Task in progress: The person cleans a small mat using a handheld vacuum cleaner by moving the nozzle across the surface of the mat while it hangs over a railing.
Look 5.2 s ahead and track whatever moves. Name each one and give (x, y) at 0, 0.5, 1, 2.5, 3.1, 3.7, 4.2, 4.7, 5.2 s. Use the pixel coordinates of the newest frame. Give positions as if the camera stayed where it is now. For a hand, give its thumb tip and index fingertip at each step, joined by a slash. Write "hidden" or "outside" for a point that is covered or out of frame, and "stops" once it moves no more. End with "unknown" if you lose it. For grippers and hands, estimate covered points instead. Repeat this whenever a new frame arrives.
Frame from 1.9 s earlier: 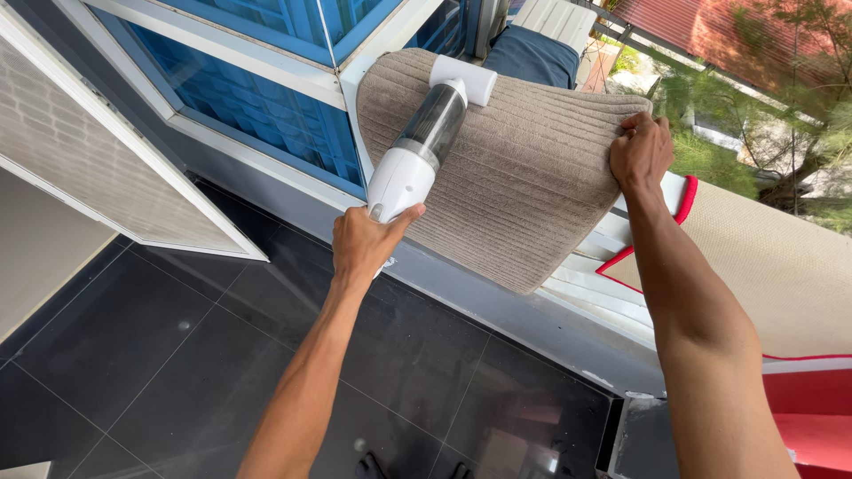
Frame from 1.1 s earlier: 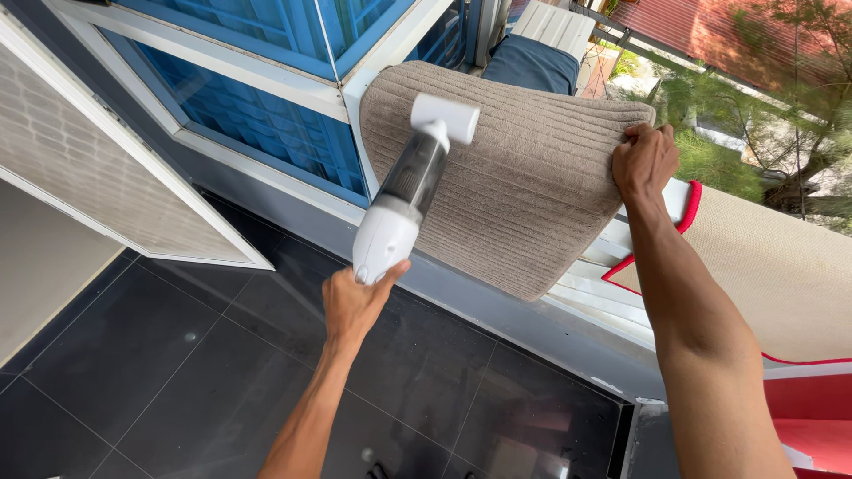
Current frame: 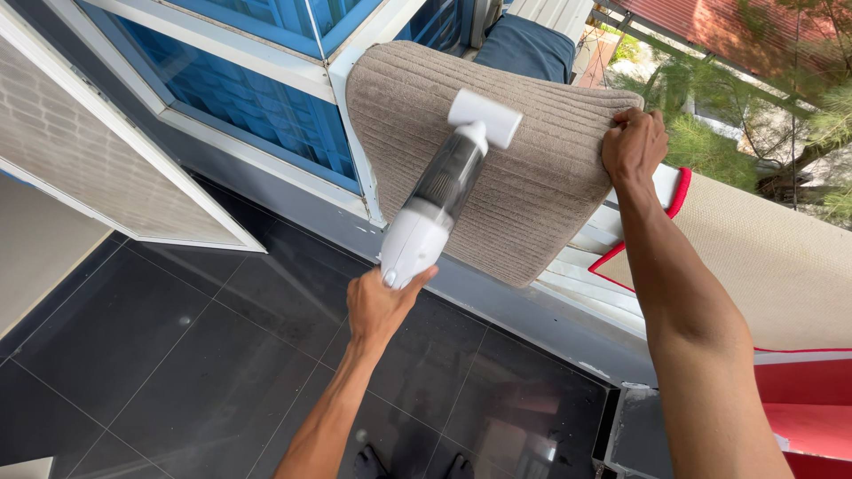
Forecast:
white handheld vacuum cleaner: (434, 200) (455, 188) (450, 229) (536, 190) (499, 255) (557, 210) (521, 256) (587, 194) (564, 243)
left hand: (434, 272)/(401, 286) (455, 262)/(422, 280) (452, 301)/(419, 320) (537, 267)/(487, 278) (497, 338)/(457, 346) (561, 291)/(516, 308) (527, 335)/(486, 346) (591, 273)/(533, 285) (568, 327)/(524, 336)
right hand: (624, 130)/(618, 121) (620, 127)/(617, 120) (633, 125)/(626, 118) (633, 124)/(619, 114) (639, 120)/(626, 121) (644, 125)/(627, 117) (628, 121)/(628, 109) (630, 112)/(623, 105) (626, 117)/(628, 110)

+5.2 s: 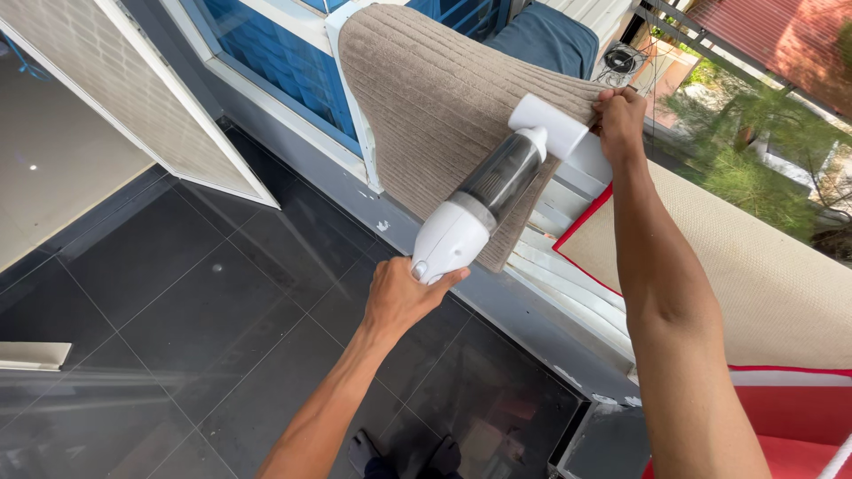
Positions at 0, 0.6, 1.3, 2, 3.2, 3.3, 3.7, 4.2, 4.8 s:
white handheld vacuum cleaner: (481, 200) (448, 232) (473, 189) (495, 154) (491, 188) (479, 204) (458, 213) (463, 179) (444, 161)
left hand: (466, 278)/(433, 286) (435, 304)/(406, 313) (451, 264)/(418, 273) (480, 226)/(441, 233) (469, 265)/(431, 275) (456, 278)/(423, 280) (442, 283)/(425, 279) (446, 255)/(421, 264) (422, 239)/(396, 243)
right hand: (602, 103)/(604, 96) (616, 101)/(614, 95) (594, 119)/(599, 110) (609, 89)/(600, 99) (614, 109)/(615, 116) (615, 109)/(616, 113) (618, 113)/(617, 106) (617, 115)/(617, 107) (622, 112)/(625, 108)

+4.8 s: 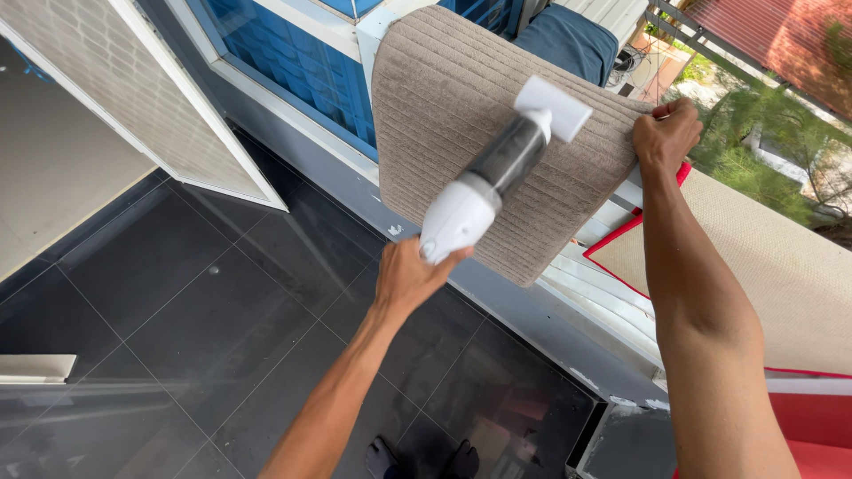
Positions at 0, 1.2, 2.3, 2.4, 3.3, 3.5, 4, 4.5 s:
white handheld vacuum cleaner: (489, 177) (459, 134) (406, 168) (408, 163) (402, 187) (388, 200) (388, 104) (371, 174)
left hand: (468, 257)/(436, 260) (442, 206)/(412, 221) (398, 237)/(372, 251) (399, 234)/(372, 248) (386, 250)/(365, 257) (375, 259)/(349, 264) (373, 170)/(347, 183) (354, 234)/(337, 238)
right hand: (656, 124)/(659, 120) (664, 135)/(663, 123) (540, 98)/(547, 99) (536, 92)/(543, 95) (546, 89)/(549, 93) (549, 89)/(551, 92) (552, 86)/(557, 91) (554, 90)/(562, 96)

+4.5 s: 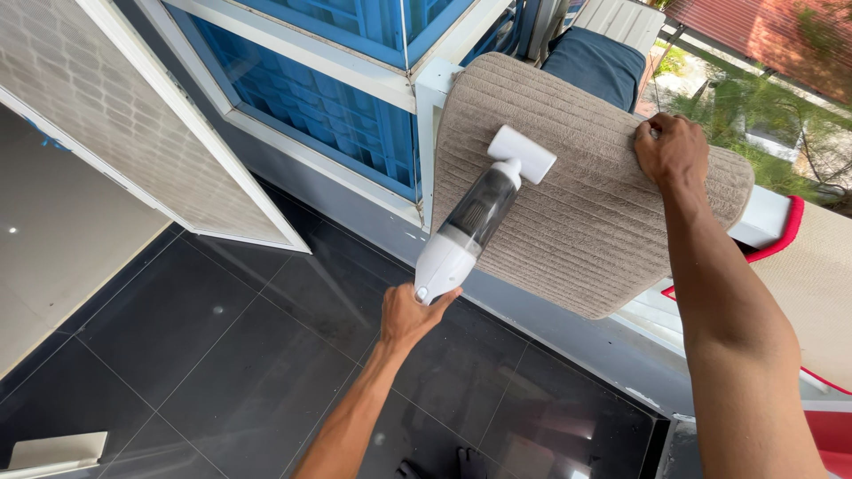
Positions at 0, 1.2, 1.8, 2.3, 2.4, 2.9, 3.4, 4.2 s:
white handheld vacuum cleaner: (466, 229) (459, 222) (474, 139) (443, 206) (441, 207) (448, 144) (414, 197) (406, 175)
left hand: (459, 295)/(431, 297) (454, 288)/(426, 295) (464, 211)/(430, 220) (440, 272)/(408, 285) (439, 273)/(404, 285) (443, 213)/(418, 223) (406, 260)/(384, 270) (395, 241)/(378, 251)
right hand: (644, 124)/(647, 129) (655, 129)/(655, 132) (649, 127)/(649, 132) (611, 120)/(632, 121) (613, 118)/(635, 118) (618, 115)/(632, 122) (615, 121)/(613, 115) (617, 110)/(617, 114)

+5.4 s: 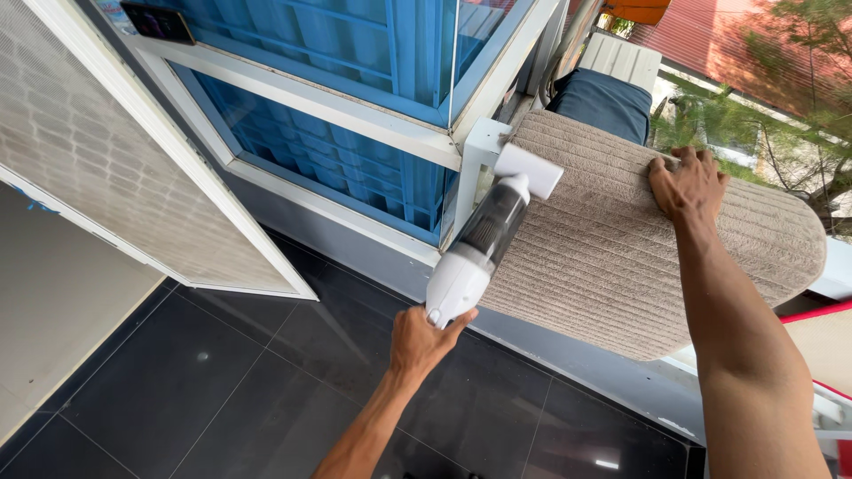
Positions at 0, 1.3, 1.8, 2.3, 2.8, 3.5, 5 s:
white handheld vacuum cleaner: (478, 245) (510, 206) (498, 227) (482, 221) (499, 196) (495, 205) (488, 234)
brown ribbed mat: (632, 236) (651, 224) (644, 227) (643, 235) stops
left hand: (476, 320)/(448, 328) (516, 278)/(481, 295) (505, 297)/(469, 320) (484, 290)/(447, 314) (497, 269)/(455, 284) (490, 276)/(448, 289) (486, 304)/(449, 321)
right hand: (660, 164)/(675, 154) (655, 129)/(676, 134) (647, 140)/(667, 141) (644, 153)/(666, 155) (642, 149)/(653, 150) (638, 154)/(648, 153) (639, 148)/(653, 144)

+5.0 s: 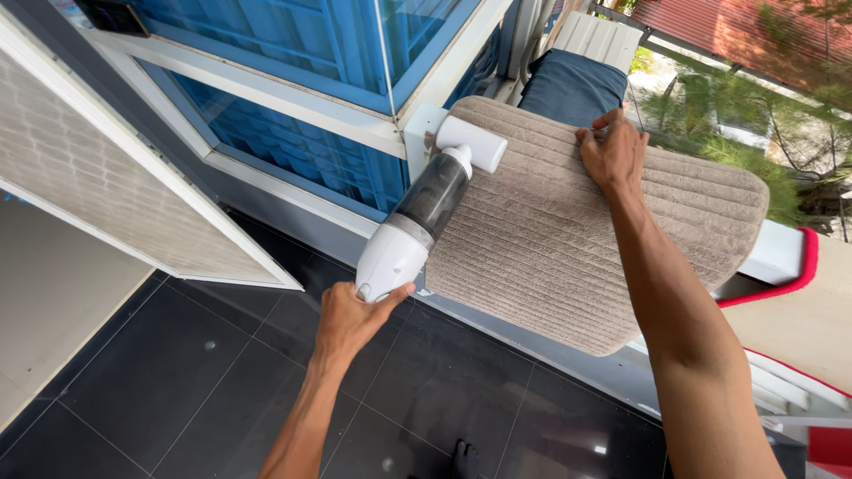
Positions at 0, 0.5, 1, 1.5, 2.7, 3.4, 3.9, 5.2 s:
white handheld vacuum cleaner: (417, 222) (409, 254) (460, 219) (449, 262) (484, 264) (490, 282) (526, 213) (498, 273)
brown ribbed mat: (586, 224) (591, 224) (592, 222) (599, 219) (601, 220) (595, 217) (604, 220) (592, 219)
left hand: (410, 293)/(380, 310) (407, 324)/(378, 333) (458, 295)/(427, 305) (451, 332)/(421, 340) (491, 339)/(457, 344) (503, 355)/(474, 363) (537, 292)/(498, 309) (513, 351)/(471, 360)
right hand: (584, 134)/(600, 129) (591, 135)/(606, 133) (594, 136)/(607, 134) (602, 134)/(611, 131) (623, 132)/(617, 131) (616, 128)/(610, 130) (638, 136)/(616, 128) (633, 166)/(647, 149)

